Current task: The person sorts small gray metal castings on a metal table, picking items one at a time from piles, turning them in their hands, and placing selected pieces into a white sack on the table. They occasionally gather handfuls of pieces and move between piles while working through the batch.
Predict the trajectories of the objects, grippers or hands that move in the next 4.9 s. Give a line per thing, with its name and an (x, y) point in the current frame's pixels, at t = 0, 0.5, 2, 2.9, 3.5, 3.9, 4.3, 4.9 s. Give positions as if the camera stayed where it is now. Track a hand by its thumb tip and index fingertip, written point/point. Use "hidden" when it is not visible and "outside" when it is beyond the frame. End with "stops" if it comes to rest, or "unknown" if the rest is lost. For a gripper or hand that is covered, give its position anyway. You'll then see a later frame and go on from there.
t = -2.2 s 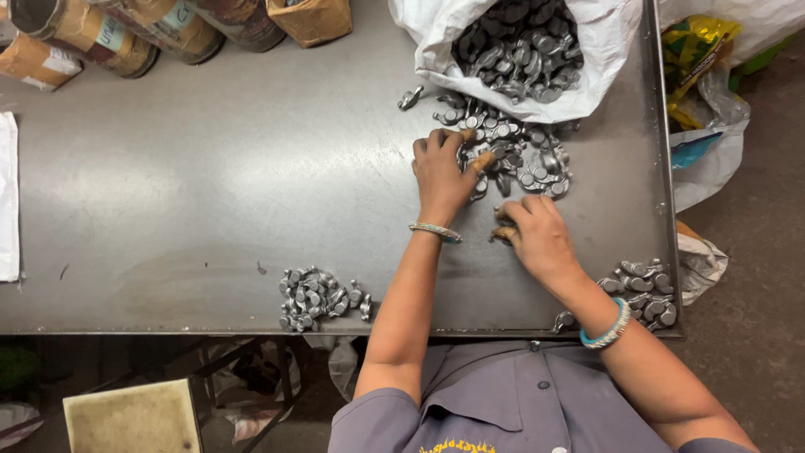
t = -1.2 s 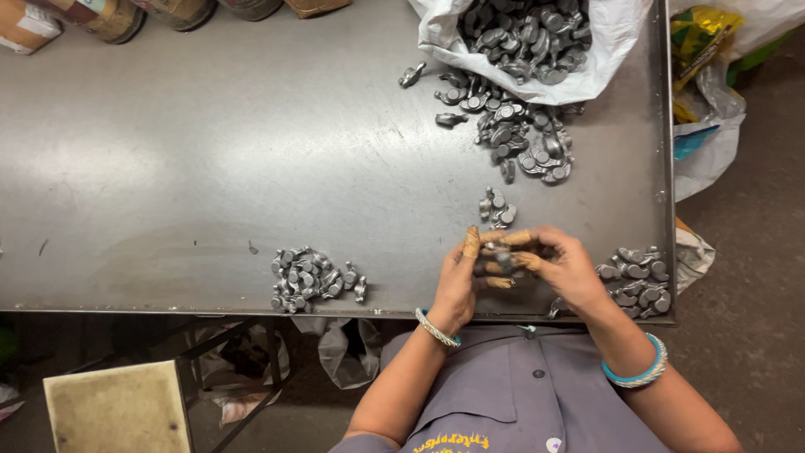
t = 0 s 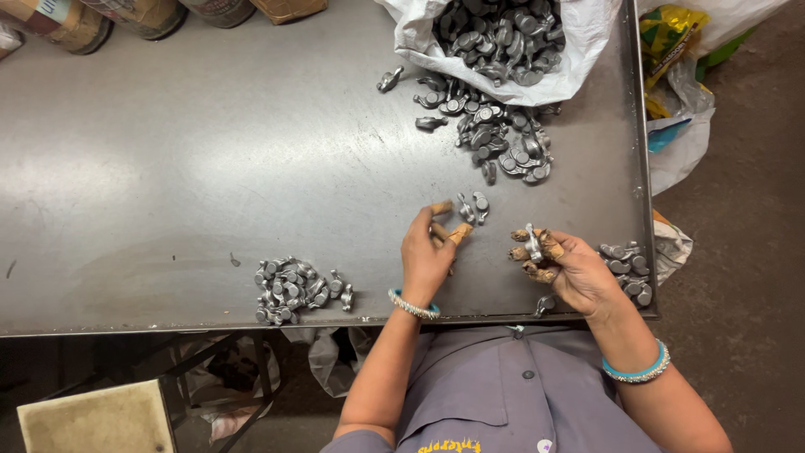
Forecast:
gray metal casting: (481, 204) (475, 210) (484, 207) (499, 196) hidden hidden hidden hidden
gray metal casting: hidden hidden hidden hidden (500, 182) (493, 259) (511, 265) (515, 260)
left hand: (460, 235)/(449, 211) (454, 234)/(471, 239) (429, 224)/(448, 227) (486, 176)/(490, 175) (485, 151)/(474, 118) (487, 153)/(484, 129) (463, 180)/(450, 169) (335, 269)/(327, 260)
right hand: (547, 238)/(526, 237) (499, 217)/(466, 193) (486, 221)/(493, 199) (521, 203)/(527, 184) (493, 208)/(495, 191) (507, 266)/(491, 258) (517, 280)/(527, 249) (523, 267)/(518, 246)

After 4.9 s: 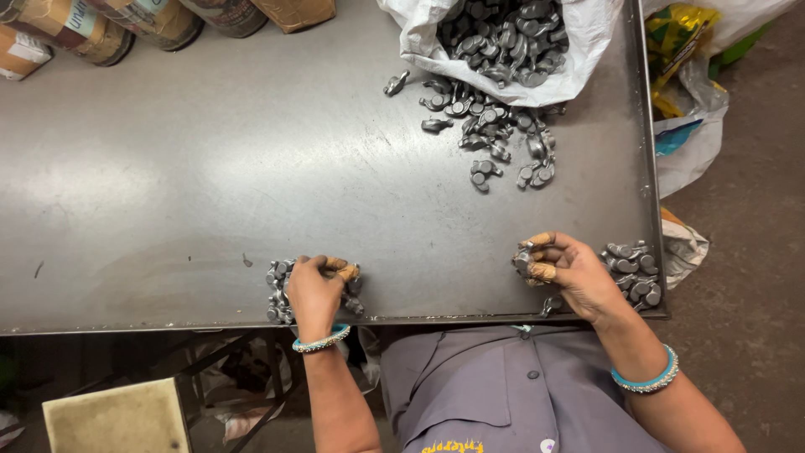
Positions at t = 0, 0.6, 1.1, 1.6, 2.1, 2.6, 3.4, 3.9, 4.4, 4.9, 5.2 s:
white woven sack of castings: (503, 40) (503, 40) (503, 40) (503, 40) outside (504, 9) outside outside (469, 2) (490, 49) (490, 49)
heap of gray metal castings: (493, 128) (493, 128) (494, 130) (500, 152) (508, 184) (508, 184) (494, 171) (498, 201) (486, 196) stops
gray metal casting: (522, 260) (523, 204) hidden hidden hidden hidden hidden hidden hidden hidden hidden
left hand: (344, 269)/(336, 261) (444, 201)/(404, 158) (458, 133)/(435, 74) (475, 170)/(478, 126) (516, 97)/(515, 42) (513, 98)/(523, 77) outside outside (439, 13)/(437, 1) (468, 249)/(430, 199) (462, 231)/(423, 183)
right hand: (531, 267)/(525, 247) (530, 213)/(525, 193) (534, 128)/(583, 88) (504, 169)/(522, 138) (538, 167)/(548, 152) (572, 110)/(596, 78) (475, 157)/(485, 126) (444, 166)/(443, 134) (419, 140)/(415, 102) (439, 128)/(430, 121) (454, 156)/(446, 145)

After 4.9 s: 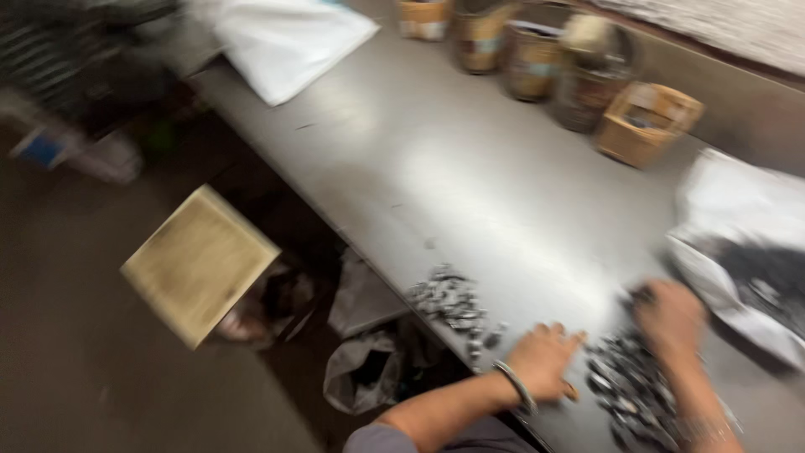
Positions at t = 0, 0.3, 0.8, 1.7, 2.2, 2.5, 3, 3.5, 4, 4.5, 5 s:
gray metal casting: hidden hidden hidden outside (615, 429) (613, 430) hidden hidden hidden hidden hidden
handful of gray metal castings: hidden hidden hidden hidden hidden hidden hidden (569, 417) (580, 427) (563, 401) (580, 418)
left hand: (575, 401)/(580, 335) (580, 383)/(586, 320) (591, 430)/(619, 394) (606, 436)/(608, 439) (590, 440)/(593, 404) (595, 446)/(602, 412) (612, 423)/(618, 447) (586, 384)/(599, 418) (589, 384)/(611, 426) (577, 370)/(591, 395) (593, 376)/(613, 411)
right hand: (639, 298)/(637, 287) (630, 327)/(632, 314) outside/(667, 435) outside outside/(646, 432) outside outside (668, 440)/(660, 411) (639, 451)/(649, 420) (644, 436)/(661, 428) (651, 438)/(643, 421)

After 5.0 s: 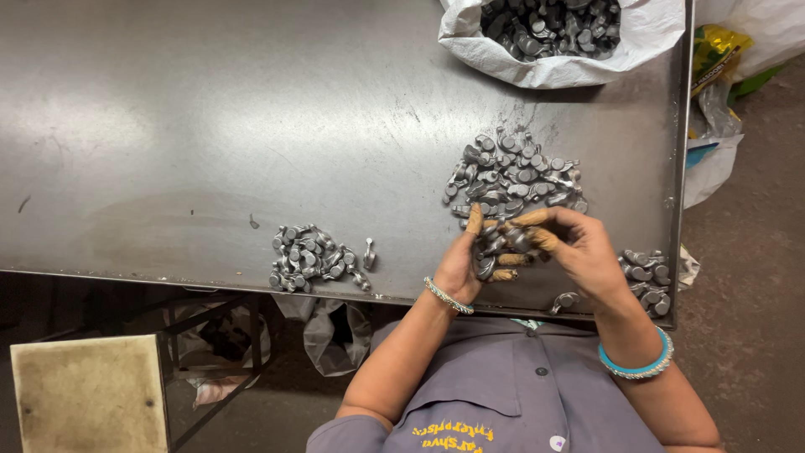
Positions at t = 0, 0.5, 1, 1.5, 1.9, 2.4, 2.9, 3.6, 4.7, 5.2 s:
handful of gray metal castings: (487, 253) (474, 260) (478, 266) (502, 267) (497, 274) (402, 262) (390, 272) (497, 258) (492, 266) (486, 262)
gray metal casting: hidden (537, 229) (547, 226) (537, 234) (533, 235) (388, 226) (364, 237) stops
gray metal casting: hidden (527, 253) (527, 253) (527, 251) (526, 250) (526, 248) (555, 235) (539, 256) (543, 256) (531, 257)
left hand: (474, 212)/(506, 226) (471, 220)/(492, 232) (480, 229)/(500, 237) (503, 231)/(528, 235) (512, 250)/(515, 249) (383, 240)/(401, 237) (362, 248)/(378, 244) (526, 251)/(529, 242) (517, 262)/(518, 259) (509, 255)/(510, 255)
right hand: (536, 230)/(525, 220) (551, 221)/(547, 207) (559, 222)/(555, 201) (554, 232)/(546, 217) (550, 235)/(547, 219) (529, 262)/(535, 238) (576, 240)/(558, 228) (558, 261)/(550, 247) (563, 249)/(549, 250) (572, 254)/(582, 228)

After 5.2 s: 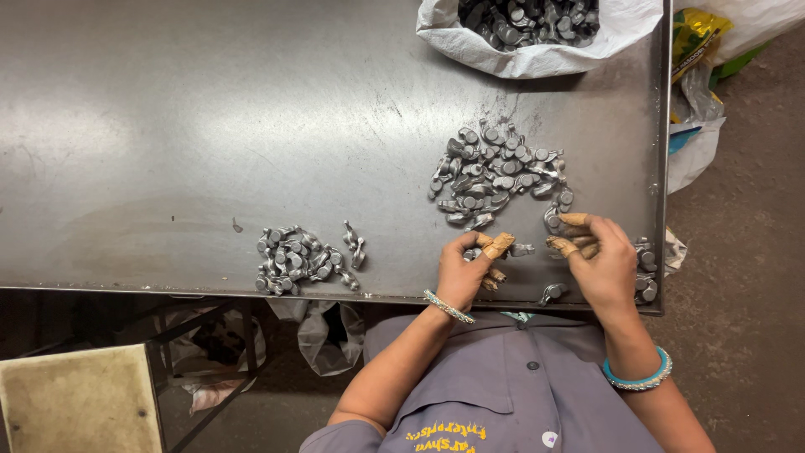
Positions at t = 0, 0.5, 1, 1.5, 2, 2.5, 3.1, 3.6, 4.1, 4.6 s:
handful of gray metal castings: (475, 255) (470, 255) (487, 256) (525, 162) hidden hidden hidden hidden hidden hidden
gray metal casting: (553, 221) (536, 224) (561, 221) hidden hidden hidden hidden hidden hidden hidden
gray metal casting: hidden hidden hidden (561, 208) (544, 202) (534, 231) hidden hidden hidden hidden
gray metal casting: hidden hidden hidden hidden hidden hidden hidden (535, 233) (503, 225) hidden
left hand: (498, 248)/(498, 247) (458, 220)/(474, 229) (474, 220)/(506, 228) (535, 126)/(538, 118) (529, 163)/(523, 133) (506, 238)/(509, 225) (479, 235)/(460, 210) (479, 233)/(462, 209) (481, 219)/(497, 232) (483, 230)/(481, 215)
right hand: (559, 244)/(569, 218) (543, 233)/(556, 218) (575, 228)/(560, 220) (557, 213)/(561, 193) (545, 209)/(542, 191) (549, 236)/(542, 219) (531, 196)/(519, 173) (542, 239)/(541, 223) (528, 245)/(514, 212) (551, 234)/(550, 215)

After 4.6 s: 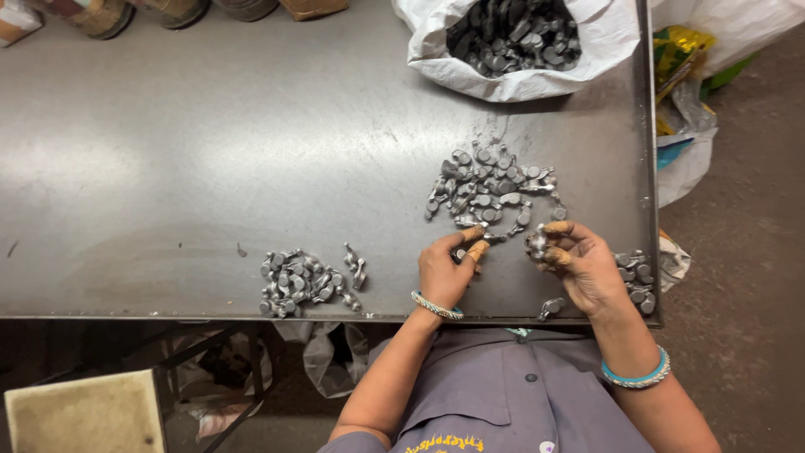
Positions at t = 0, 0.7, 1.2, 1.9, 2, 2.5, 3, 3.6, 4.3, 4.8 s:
gray metal casting: hidden (496, 232) (541, 242) (535, 243) (533, 245) (529, 257) (527, 254) (380, 300) (392, 311) (392, 311)
left hand: (481, 247)/(479, 232) (468, 238)/(474, 229) (491, 247)/(497, 234) (499, 251)/(509, 243) (501, 251)/(509, 242) (507, 254)/(513, 253) (514, 268)/(513, 262) (370, 306)/(359, 294) (412, 247)/(392, 214) (473, 240)/(464, 223)
right hand: (549, 249)/(547, 229) (502, 248)/(498, 218) (549, 255)/(550, 231) (546, 252)/(541, 233) (546, 254)/(541, 234) (550, 246)/(540, 256) (562, 243)/(540, 248) (512, 249)/(505, 217) (470, 254)/(460, 231) (511, 245)/(517, 223)

